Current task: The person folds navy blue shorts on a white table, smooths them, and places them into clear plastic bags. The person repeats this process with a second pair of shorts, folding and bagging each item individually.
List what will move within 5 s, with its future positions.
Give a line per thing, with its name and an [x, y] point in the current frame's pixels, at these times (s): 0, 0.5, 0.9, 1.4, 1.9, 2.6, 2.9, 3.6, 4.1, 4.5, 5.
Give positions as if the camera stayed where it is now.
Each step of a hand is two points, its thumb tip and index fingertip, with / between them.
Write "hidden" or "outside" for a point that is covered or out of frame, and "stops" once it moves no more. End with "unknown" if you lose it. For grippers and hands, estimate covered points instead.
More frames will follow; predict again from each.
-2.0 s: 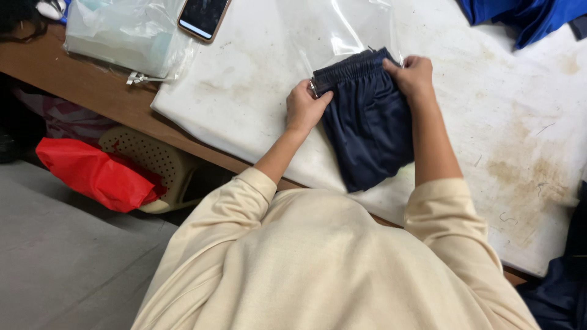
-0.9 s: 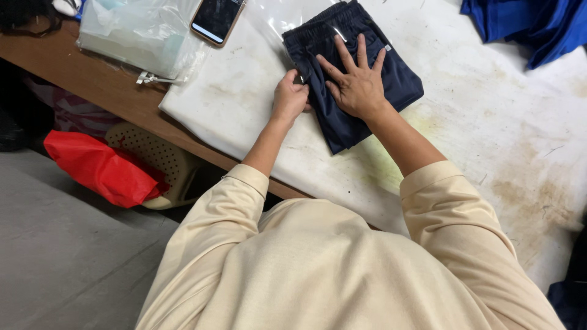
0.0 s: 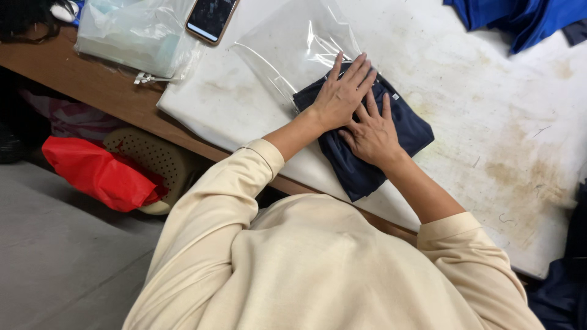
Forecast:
navy blue shorts with yellow stripe: [363, 128] [354, 120] [347, 117] [337, 104] [338, 139] [344, 134] [343, 127] [327, 88] [322, 71] [321, 63] [307, 59]
clear plastic bag: [298, 50] [293, 39] [293, 38] [299, 42] [341, 69] [348, 92] [343, 85] [321, 70] [316, 61] [318, 55] [302, 49]
left hand: [359, 102]/[375, 70] [357, 87]/[368, 68] [362, 80]/[367, 75] [292, 97]/[263, 69] [308, 120]/[300, 100] [301, 141]/[305, 144] [304, 139]/[307, 144] [299, 125]/[299, 128] [292, 130]/[295, 141] [291, 99]/[287, 99] [294, 99]/[289, 107]
right hand: [339, 133]/[335, 110] [329, 124]/[327, 100] [325, 123]/[325, 104] [361, 75]/[381, 42] [368, 134]/[375, 141] [337, 181]/[341, 154] [334, 163]/[325, 140] [324, 161]/[303, 133] [317, 136]/[294, 113] [316, 130]/[297, 100] [311, 114]/[289, 84]

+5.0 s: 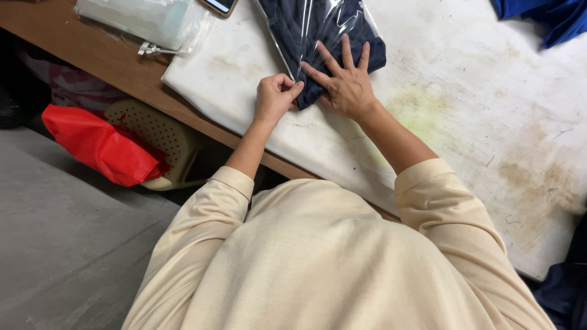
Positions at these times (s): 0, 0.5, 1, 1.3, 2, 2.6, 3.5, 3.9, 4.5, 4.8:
navy blue shorts with yellow stripe: [321, 39] [314, 37] [308, 29] [314, 33] [345, 29] [367, 47] [371, 39] [367, 36] [359, 33] [356, 29]
clear plastic bag: [316, 27] [310, 27] [305, 22] [309, 22] [345, 27] [367, 47] [371, 41] [366, 38] [358, 35] [355, 32]
left hand: [304, 82]/[299, 90] [376, 46]/[379, 36] [373, 48]/[376, 31] [388, 50]/[385, 50] [412, 81]/[410, 80] [323, 83]/[317, 80] [322, 91]/[315, 71] [326, 93]/[313, 65] [331, 92]/[310, 63] [325, 91]/[310, 71]
right hand: [321, 98]/[300, 65] [372, 57]/[375, 68] [357, 78]/[362, 72] [358, 70]/[368, 65] [397, 72]/[396, 70] [339, 112]/[338, 93] [338, 91]/[328, 60] [331, 105]/[326, 77] [351, 74]/[352, 39] [347, 37]/outside

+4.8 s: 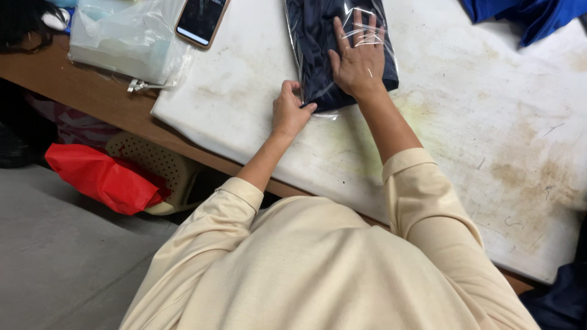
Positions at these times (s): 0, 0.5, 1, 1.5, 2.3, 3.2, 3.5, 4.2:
left hand: [314, 105]/[297, 88] [320, 105]/[303, 60] unknown
right hand: [329, 52]/[335, 15] [327, 85]/[345, 42] [324, 94]/[326, 64] [322, 105]/[319, 78] [310, 107]/[305, 89] [316, 104]/[315, 67] [316, 103]/[314, 68] [314, 98]/[309, 84]

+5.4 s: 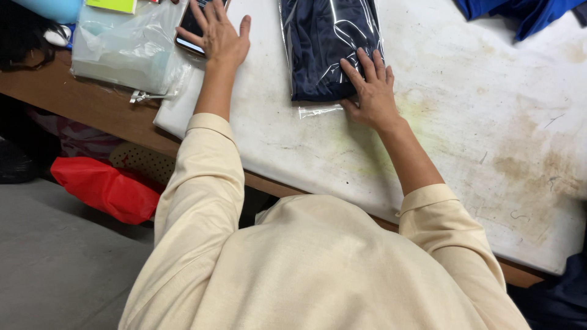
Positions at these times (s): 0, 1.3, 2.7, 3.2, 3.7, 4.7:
navy blue shorts with yellow stripe: [330, 42] [331, 44] [335, 54] [333, 55] [335, 54] [328, 58]
clear plastic bag: [330, 48] [331, 48] [335, 59] [333, 60] [336, 59] [328, 62]
left hand: [253, 17]/outside [326, 93]/[346, 55] [296, 96]/[278, 69] [292, 93]/[282, 60] [295, 93]/[283, 62] [283, 111]/[294, 101]
right hand: [343, 107]/[343, 60] [357, 90]/[353, 58] [319, 102]/[317, 99] [321, 108]/[317, 102] [319, 106]/[312, 96] [379, 106]/[368, 97]

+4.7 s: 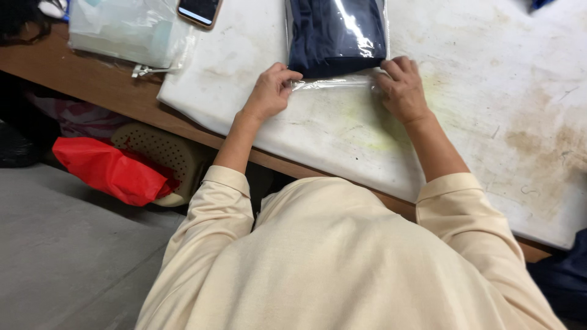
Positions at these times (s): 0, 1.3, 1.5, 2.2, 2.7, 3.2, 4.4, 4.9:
navy blue shorts with yellow stripe: [336, 32] [337, 33] [336, 36] [337, 41] [340, 40] [339, 33] [360, 78] [469, 144]
clear plastic bag: [336, 37] [337, 36] [336, 37] [337, 42] [340, 42] [340, 37] [358, 78] hidden
left hand: [288, 90]/[299, 79] [291, 68]/[289, 75] [291, 66]/[289, 71] [306, 99]/[312, 86] [327, 87]/[326, 86] [326, 70]/[323, 74] [324, 23]/[306, 32] unknown
right hand: [386, 85]/[376, 75] [387, 62]/[387, 68] [386, 62]/[386, 67] [376, 93]/[379, 85] [371, 93]/[369, 86] [369, 72]/[369, 73] [399, 91]/[404, 85] [519, 156]/[528, 137]

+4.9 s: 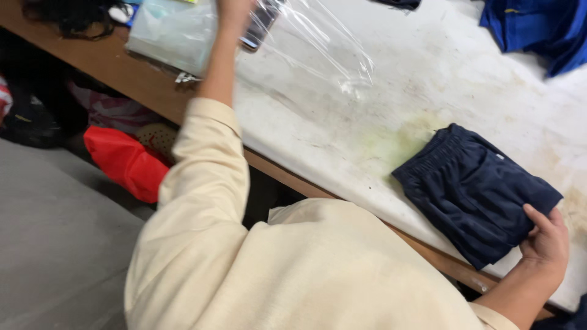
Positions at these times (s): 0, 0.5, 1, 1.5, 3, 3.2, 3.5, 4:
navy blue shorts with yellow stripe: [477, 192] [468, 197] [465, 180] [510, 199] [439, 177] [438, 176] [435, 176] [457, 172]
right hand: [525, 211]/[536, 195] [510, 213]/[531, 200] [409, 144]/[474, 135] outside [519, 225]/[517, 207] [491, 202]/[498, 184] [459, 176]/[482, 158] [510, 135]/[516, 118]

